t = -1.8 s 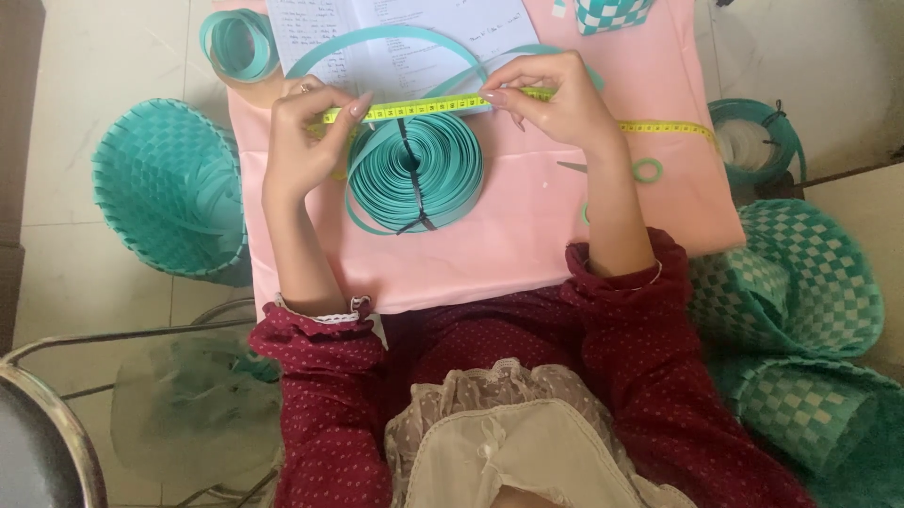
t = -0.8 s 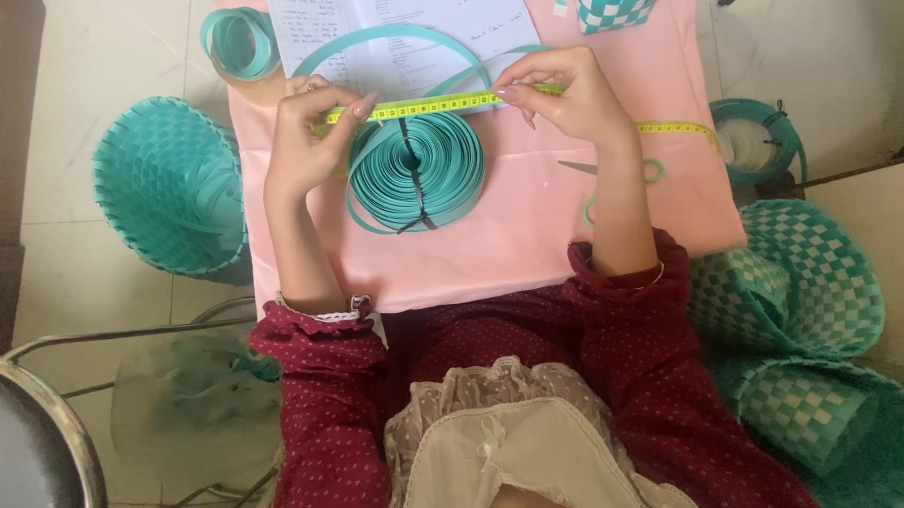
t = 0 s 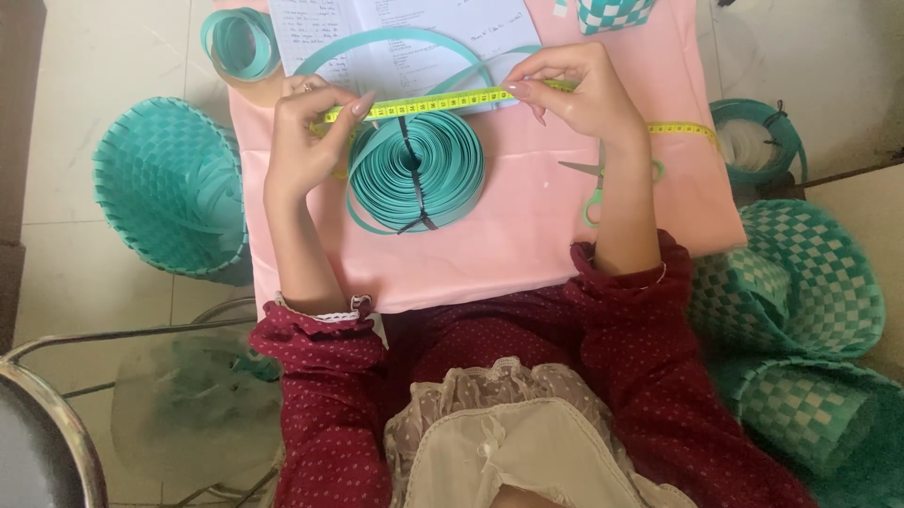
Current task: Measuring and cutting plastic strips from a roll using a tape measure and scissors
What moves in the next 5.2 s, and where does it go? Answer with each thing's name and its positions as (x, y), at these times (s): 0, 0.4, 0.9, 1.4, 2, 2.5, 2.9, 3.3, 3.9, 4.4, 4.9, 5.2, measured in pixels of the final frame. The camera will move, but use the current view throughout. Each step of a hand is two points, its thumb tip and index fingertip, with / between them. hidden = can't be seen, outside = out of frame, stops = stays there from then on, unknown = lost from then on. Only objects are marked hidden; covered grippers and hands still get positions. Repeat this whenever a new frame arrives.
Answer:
yellow tape measure: (441, 102) (452, 98) (487, 100) (517, 106) (507, 146) (506, 156) (502, 161) (492, 163) (496, 160) stops
green-handled scissors: (597, 174) (597, 174) (597, 174) (597, 174) (583, 189) (588, 205) (589, 240) (597, 263) (470, 246) (443, 218) stops
short teal plastic strip: (393, 32) (410, 28) (430, 31) (433, 47) (433, 48) (437, 46) (428, 50) (411, 53) (418, 53) stops
long loose end of teal strapping roll: (523, 51) (526, 49) (572, 58) (590, 58) (594, 60) (598, 60) (590, 63) (570, 64) stops
left hand: (369, 102)/(367, 122) (381, 96)/(385, 122) (394, 96)/(399, 124) (429, 103)/(434, 122) (428, 111)/(431, 130) (429, 113)/(433, 130) (430, 116)/(431, 128) (418, 117)/(425, 137) (420, 120)/(435, 134) (427, 123)/(438, 138) (422, 121)/(431, 137) (422, 121)/(436, 131)
right hand: (509, 85)/(506, 88) (519, 81)/(517, 86) (591, 81)/(600, 63) (578, 219)/(592, 174) (572, 245)/(585, 206) (591, 244)/(603, 220) (601, 270)/(609, 230) (619, 290)/(615, 239) (469, 284)/(461, 239) (434, 246)/(435, 210) (435, 245)/(436, 206) (436, 242)/(433, 202)

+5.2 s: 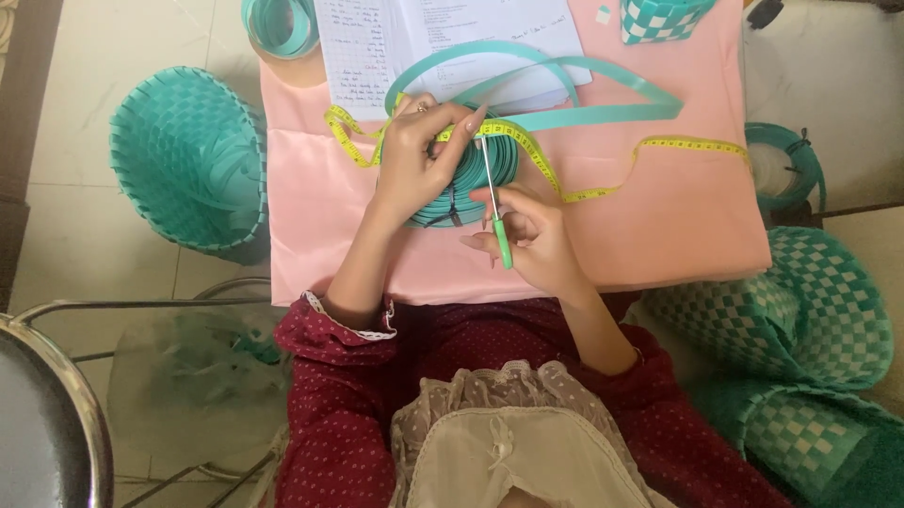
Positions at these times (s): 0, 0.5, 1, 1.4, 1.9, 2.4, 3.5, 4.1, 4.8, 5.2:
yellow tape measure: (540, 159) (539, 159) (539, 163) (538, 162) (533, 152) (502, 157) (502, 181) (500, 182) (501, 188) (501, 189)
green-handled scissors: (496, 214) (495, 211) (497, 208) (497, 207) (499, 207) (507, 218) (519, 212) stops
short teal plastic strip: (477, 47) (476, 46) (477, 47) (475, 48) (474, 48) (479, 50) (502, 41) stops
long loose end of teal strapping roll: (636, 80) (635, 81) (636, 85) (633, 85) (635, 85) (643, 97) (661, 93) (656, 96) stops
left hand: (472, 119)/(483, 130) (475, 120)/(482, 135) (476, 121)/(479, 142) (476, 121)/(478, 143) (470, 113)/(475, 135) (452, 121)/(471, 110) (500, 152)/(505, 157) (500, 151)/(503, 158) (502, 159)/(504, 170) (504, 158)/(502, 173)
right hand: (469, 242)/(471, 201) (466, 238)/(470, 192) (466, 232)/(471, 187) (467, 231)/(472, 188) (470, 220)/(477, 198) (478, 232)/(484, 215) (484, 221)/(493, 195) (486, 220)/(494, 201) (486, 219)/(494, 204) (484, 219)/(497, 210)

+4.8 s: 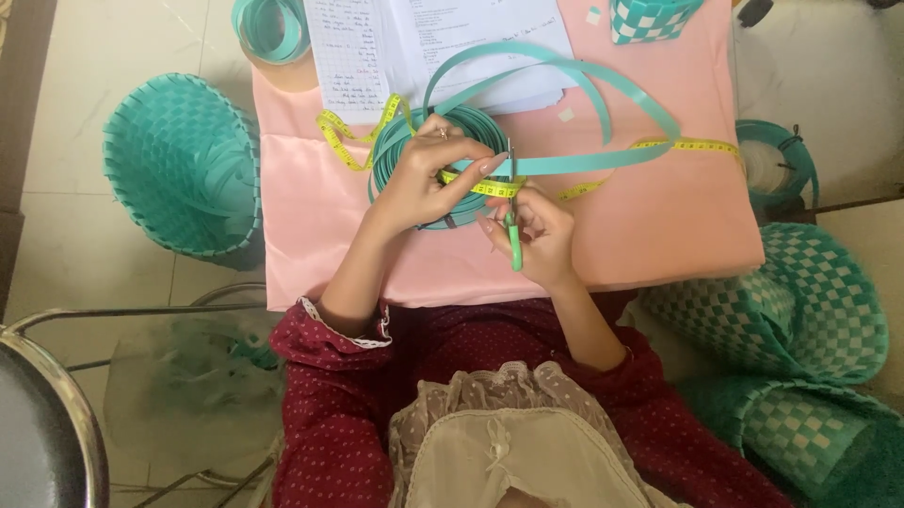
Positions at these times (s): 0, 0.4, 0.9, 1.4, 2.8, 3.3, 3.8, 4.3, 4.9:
yellow tape measure: (494, 188) (494, 189) (493, 190) (494, 191) (495, 192) (503, 195) (492, 183) (512, 190) (475, 192)
green-handled scissors: (513, 216) (512, 215) (512, 215) (512, 214) (512, 210) (515, 203) (573, 189) (606, 180) (505, 177)
short teal plastic strip: (492, 48) (491, 44) (490, 45) (491, 43) (493, 38) (495, 38) (445, 96) (368, 213) (315, 234)
long loose end of teal strapping roll: (643, 99) (642, 99) (645, 98) (643, 97) (645, 95) (652, 90) (658, 53) stops
left hand: (494, 159)/(497, 170) (496, 158)/(495, 173) (497, 160)/(496, 172) (497, 162)/(496, 174) (499, 166)/(498, 178) (500, 172)/(493, 183) (390, 173)/(379, 169) (446, 428)/(445, 417) (445, 323)/(452, 311)
right hand: (481, 220)/(489, 205) (479, 219)/(491, 210) (477, 216)/(491, 213) (480, 217)/(493, 215) (479, 216)/(494, 210) (477, 212)/(492, 190) (543, 198)/(574, 156) (608, 181)/(612, 176) (413, 343)/(395, 320)

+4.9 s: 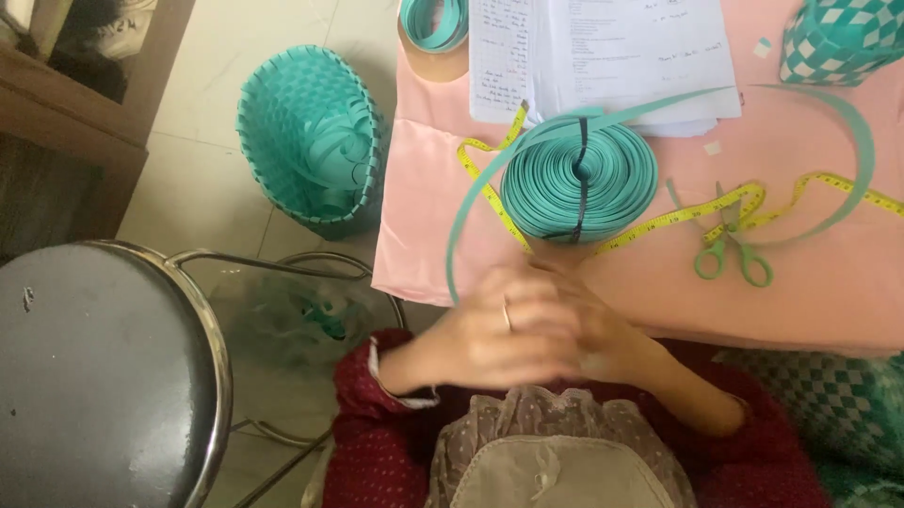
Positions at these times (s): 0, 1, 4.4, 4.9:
short teal plastic strip: (455, 247) (539, 333) (583, 31) (548, 70)
long loose end of teal strapping roll: (850, 116) (850, 116) outside outside
left hand: (575, 358)/(581, 346) (300, 152)/(275, 147) unknown
right hand: (516, 366)/(500, 340) (641, 299)/(661, 287) (760, 169)/(724, 119) (753, 210)/(717, 162)

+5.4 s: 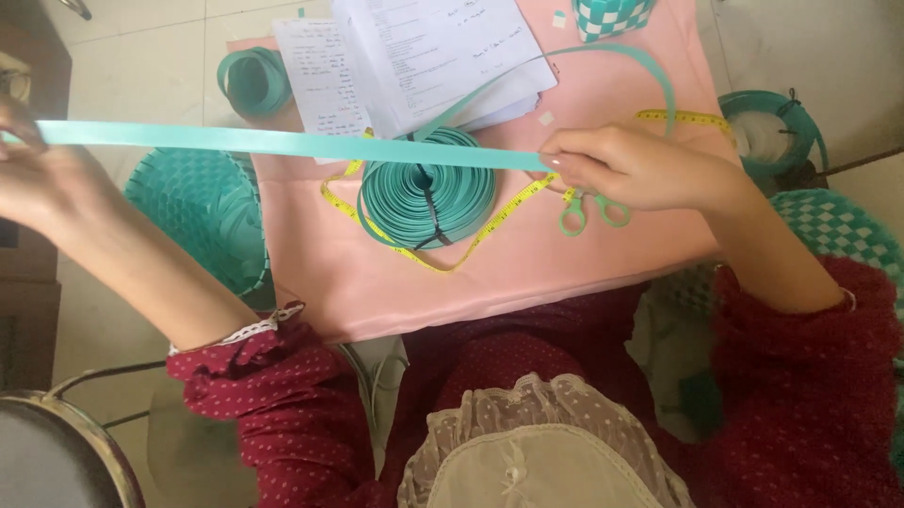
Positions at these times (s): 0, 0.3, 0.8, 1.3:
short teal plastic strip: (290, 143) (437, 22) (720, 209) (646, 263)
long loose end of teal strapping roll: (650, 65) (635, 58) (612, 52) (637, 62)
left hand: outside/(3, 174) outside (226, 76)/(205, 24) (248, 77)/(238, 61)
right hand: (558, 165)/(554, 186) (606, 110)/(593, 125) (644, 123)/(634, 123) (656, 140)/(639, 164)

